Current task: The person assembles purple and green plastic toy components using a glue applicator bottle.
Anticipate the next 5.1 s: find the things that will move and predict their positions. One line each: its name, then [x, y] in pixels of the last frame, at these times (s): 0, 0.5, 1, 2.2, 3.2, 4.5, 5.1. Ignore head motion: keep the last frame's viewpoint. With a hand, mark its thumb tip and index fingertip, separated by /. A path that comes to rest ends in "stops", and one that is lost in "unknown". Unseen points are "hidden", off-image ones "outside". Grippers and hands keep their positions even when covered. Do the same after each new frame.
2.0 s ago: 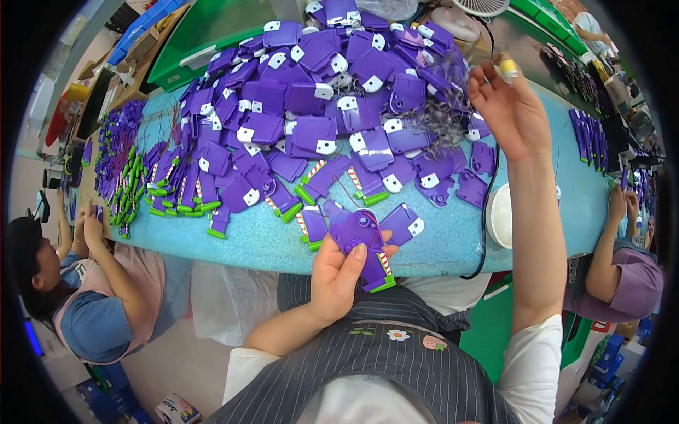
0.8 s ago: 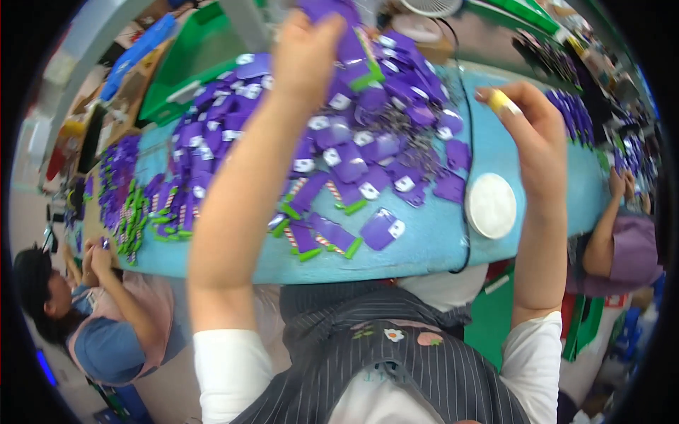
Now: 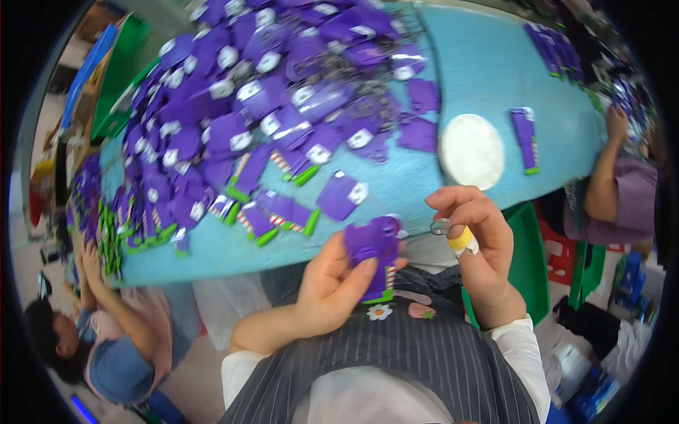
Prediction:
purple plastic base shell: [372, 242] [369, 249] [398, 282] [321, 259] [356, 266] [350, 253] [388, 247]
purple wing with green tip: [379, 283] [369, 283] [394, 301] [342, 295] [362, 306] [375, 274] [398, 270]
purple cover with white corner: [342, 196] [342, 196] [342, 196] [342, 196] [362, 261] [351, 251] [390, 244]
metal torsion spring: [437, 227] [402, 246] [420, 277] [336, 246] hidden hidden hidden
left hand: [375, 263]/[384, 231] [371, 269]/[380, 241] [384, 293]/[404, 269] [331, 279]/[338, 246] [373, 283]/[377, 258] [353, 261]/[353, 247] [389, 263]/[381, 241]
right hand: [456, 240]/[450, 228] [415, 257]/[412, 247] [430, 279]/[432, 253] [365, 222]/[376, 202] [382, 263]/[372, 239] [381, 281]/[385, 270] [410, 271]/[414, 239]

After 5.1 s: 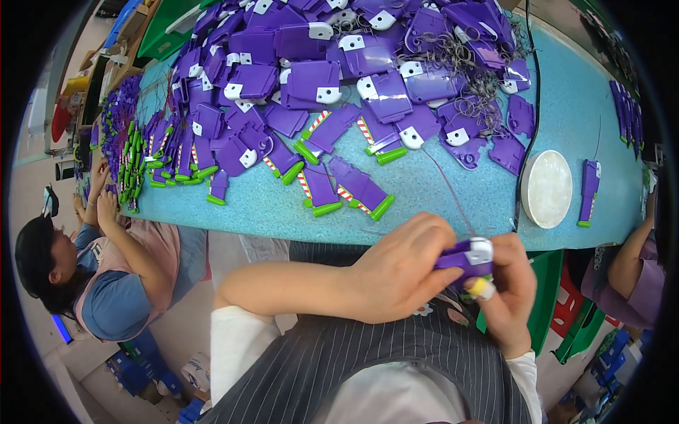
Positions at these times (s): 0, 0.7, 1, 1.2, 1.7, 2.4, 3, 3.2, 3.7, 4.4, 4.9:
purple plastic base shell: [463, 260] [519, 263] [609, 173] [589, 173] stops
purple wing with green tip: [459, 284] [505, 287] [599, 205] [590, 193] [586, 208] stops
purple cover with white corner: [465, 258] [521, 260] [611, 172] [590, 172] stops
purple plastic base shell: [385, 98] [385, 98] [374, 81] [372, 85] [417, 247] [332, 204] [404, 239] [410, 240] [400, 234] [404, 238] [422, 261]
purple cover with white corner: [385, 95] [385, 95] [374, 79] [372, 83] [420, 246] [435, 213] [445, 200] stops
purple wing with green tip: [361, 188] [361, 188] [361, 188] [361, 188] [361, 188] [415, 170] [386, 277] [394, 273] [399, 275] [395, 280] hidden
left hand: [449, 272]/[450, 248] [457, 266]/[453, 217] [380, 115]/[376, 87] [357, 119]/[357, 90] [402, 269]/[413, 230] [318, 204]/[334, 194] [402, 253]/[410, 232] [411, 255]/[416, 242] [402, 251]/[411, 225] [409, 252]/[418, 232] [414, 263]/[422, 235]
right hand: [463, 285]/[478, 255] [519, 268]/[526, 244] [609, 181]/[616, 169] [595, 180]/[613, 169] [414, 271]/[433, 209] [427, 201]/[426, 191] [478, 182]/[466, 142] [452, 200]/[439, 165] [431, 232]/[440, 211] [439, 240]/[446, 219] [437, 233]/[436, 219]

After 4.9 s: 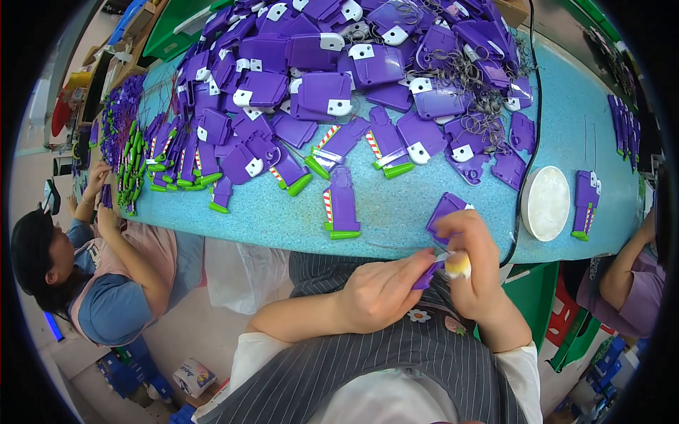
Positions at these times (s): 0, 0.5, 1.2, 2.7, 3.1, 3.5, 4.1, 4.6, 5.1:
purple plastic base shell: [428, 273] [418, 253] [424, 245] [427, 261] [448, 254] [450, 269] [404, 280] [422, 281] [431, 284]
purple cover with white corner: [448, 214] [448, 214] [448, 214] [448, 214] [448, 214] [448, 214] [449, 215] [423, 279] [433, 283]
purple wing with green tip: hidden hidden [423, 281] [415, 301] [434, 295] [435, 298] [403, 320] [406, 320] [415, 321]
metal torsion spring: hidden hidden hidden [557, 228] [467, 264] [471, 273] [416, 273] hidden hidden
left hand: [419, 276]/[428, 248] [414, 262]/[413, 237] [422, 261]/[426, 232] [421, 283]/[439, 254] [437, 279]/[453, 251] [433, 288]/[452, 262] [402, 303]/[417, 271] [410, 307]/[427, 269] [418, 298]/[429, 283]
right hand: [443, 247]/[442, 233] [433, 258]/[433, 218] [451, 256]/[447, 234] [562, 244]/[563, 243] [475, 269]/[475, 264] [475, 282]/[484, 273] [466, 214]/[477, 199] [433, 281]/[430, 255] [439, 288]/[445, 265]

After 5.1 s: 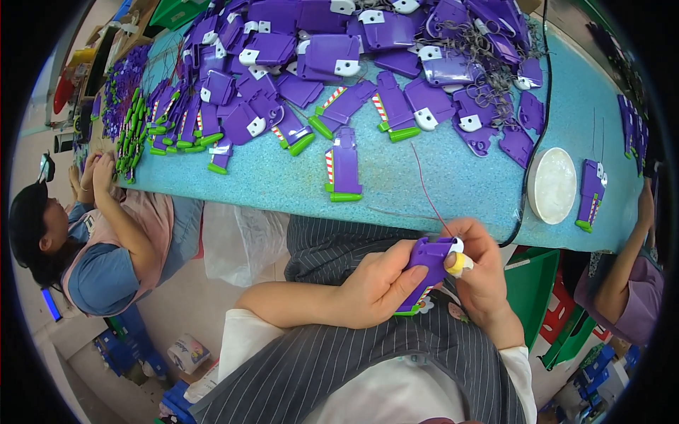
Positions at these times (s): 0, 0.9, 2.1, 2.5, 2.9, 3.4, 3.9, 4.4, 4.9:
purple plastic base shell: [433, 258] [419, 234] [595, 174] stops
purple cover with white corner: [436, 255] [419, 231] [597, 173] stops
purple wing with green tip: [414, 297] [430, 262] [591, 209] stops
purple plastic base shell: [331, 58] [331, 58] [383, 162] [418, 221] [343, 180] [378, 164] [390, 206] [406, 201] [419, 220]
purple cover with white corner: [331, 56] [331, 56] [391, 159] [422, 220] [435, 199] [455, 167] stops
purple wing with green tip: [395, 107] [395, 107] [395, 107] [395, 107] [395, 107] [424, 183] [385, 253] [404, 241] [411, 252]
left hand: [420, 269]/[431, 255] [420, 238]/[424, 219] [378, 154]/[381, 130] [398, 241]/[420, 201] [342, 188]/[357, 172] [372, 168]/[390, 152] [384, 210]/[402, 196] [401, 214]/[417, 191] [410, 234]/[422, 212]
right hand: [442, 261]/[449, 238] [433, 267]/[441, 258] [569, 200]/[596, 186] [414, 249]/[437, 193] [431, 170]/[422, 115] [446, 232]/[449, 189] [472, 207]/[457, 174] [460, 224]/[458, 198] [443, 238]/[453, 235]

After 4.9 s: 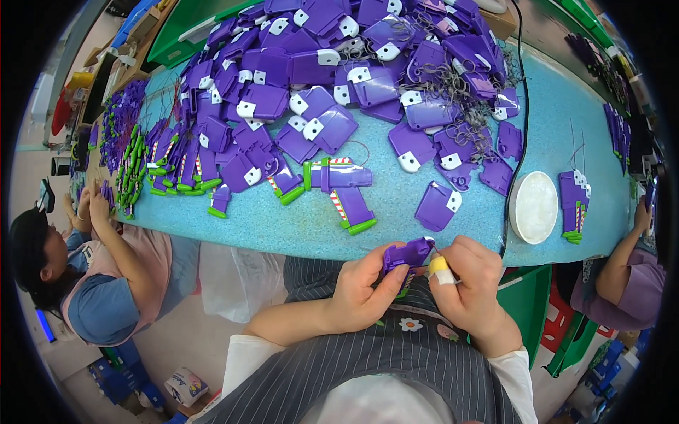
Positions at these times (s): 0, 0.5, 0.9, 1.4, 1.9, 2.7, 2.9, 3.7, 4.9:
purple plastic base shell: [407, 255] [407, 254] [426, 277] [416, 253] [412, 253] [397, 270] [396, 271] [393, 216] [405, 154]
purple wing with green tip: [401, 285] [398, 294] hidden hidden hidden [385, 303] [385, 300] [402, 262] [414, 219]
metal torsion spring: hidden hidden hidden hidden hidden hidden hidden [472, 127] [462, 155]
left hand: [400, 269]/[410, 248] [403, 268]/[419, 246] [413, 284]/[423, 261] [407, 261]/[410, 236] [409, 269]/[411, 241] [388, 285]/[405, 266] [386, 285]/[401, 265] [401, 231]/[409, 205] [400, 168]/[419, 154]
right hand: [431, 271]/[440, 267] [432, 253]/[441, 243] [439, 253]/[440, 241] [427, 260]/[421, 227] [434, 262]/[430, 254] [465, 145]/[468, 127] [470, 141]/[470, 129] [484, 146]/[484, 130] [464, 172]/[465, 160]

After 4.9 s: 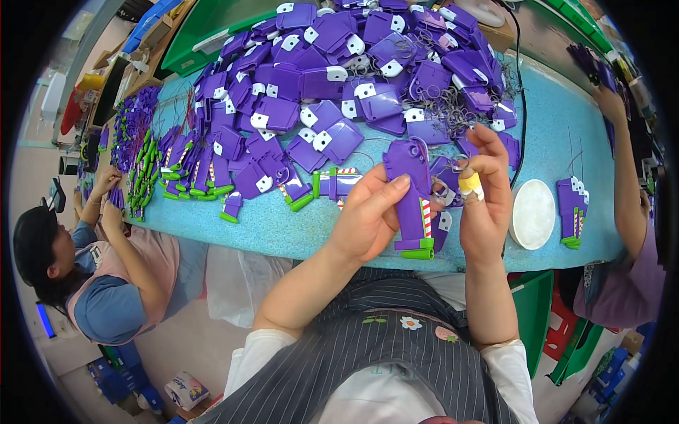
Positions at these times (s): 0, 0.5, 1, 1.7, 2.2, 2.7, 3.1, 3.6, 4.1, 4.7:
purple plastic base shell: [406, 164] [410, 185] [443, 239] [415, 246] [438, 250] [447, 274] [441, 308] [398, 281] [417, 296] [432, 291]
purple cover with white corner: [440, 226] [440, 226] [440, 226] [440, 226] [440, 226] [440, 226] [440, 226] [436, 224] [420, 293] [434, 286]
purple wing with green tip: [415, 225] [407, 238] [408, 262] [409, 285] [427, 291] [428, 309] [411, 334] [392, 322] [405, 332] [416, 320]
metal torsion spring: [459, 164] [457, 182] [467, 179] [554, 215] [462, 260] [465, 276] [460, 307] [408, 272] hidden hidden
left hand: [402, 177]/[420, 164] [412, 209]/[421, 176] [416, 242]/[438, 221] [415, 258]/[424, 239] [429, 272]/[444, 243] [434, 292]/[450, 268] [425, 322]/[446, 306] [394, 302]/[406, 273] [408, 319]/[424, 284] [424, 304]/[432, 284]
right hand: [462, 180]/[462, 169] [475, 195]/[465, 176] [492, 200]/[482, 184] [563, 234]/[567, 225] [478, 268]/[474, 258] [476, 287]/[477, 279] [469, 297]/[464, 285] [441, 242]/[448, 209] [434, 296]/[433, 274] [442, 286]/[460, 263]

